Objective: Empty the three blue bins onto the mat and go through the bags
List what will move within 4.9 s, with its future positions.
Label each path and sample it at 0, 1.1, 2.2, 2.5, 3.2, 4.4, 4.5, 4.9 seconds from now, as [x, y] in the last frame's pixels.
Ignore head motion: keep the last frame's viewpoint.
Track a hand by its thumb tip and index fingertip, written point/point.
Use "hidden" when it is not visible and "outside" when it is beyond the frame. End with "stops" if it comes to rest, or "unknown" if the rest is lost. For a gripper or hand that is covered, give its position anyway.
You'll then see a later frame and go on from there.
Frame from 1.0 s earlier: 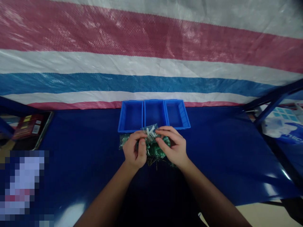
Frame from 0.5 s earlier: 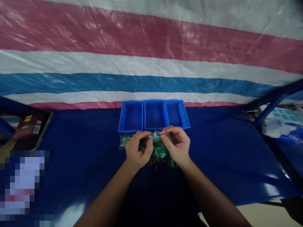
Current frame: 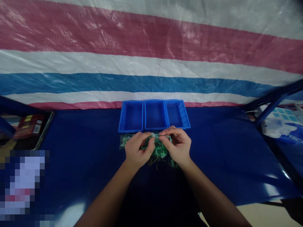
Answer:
small clear bag of white parts: [155, 136] [158, 134] [156, 135] [156, 134] [154, 131] [134, 124] stops
left hand: [152, 139]/[152, 136] [150, 139]/[150, 134] [151, 138]/[152, 132] [150, 139]/[151, 132] [149, 139]/[149, 131] [137, 126]/[136, 126] [137, 127]/[137, 127] [137, 126]/[134, 127]
right hand: [161, 138]/[164, 134] [164, 137]/[165, 128] [165, 139]/[161, 136] [165, 138]/[161, 137] [161, 139]/[159, 135] stops

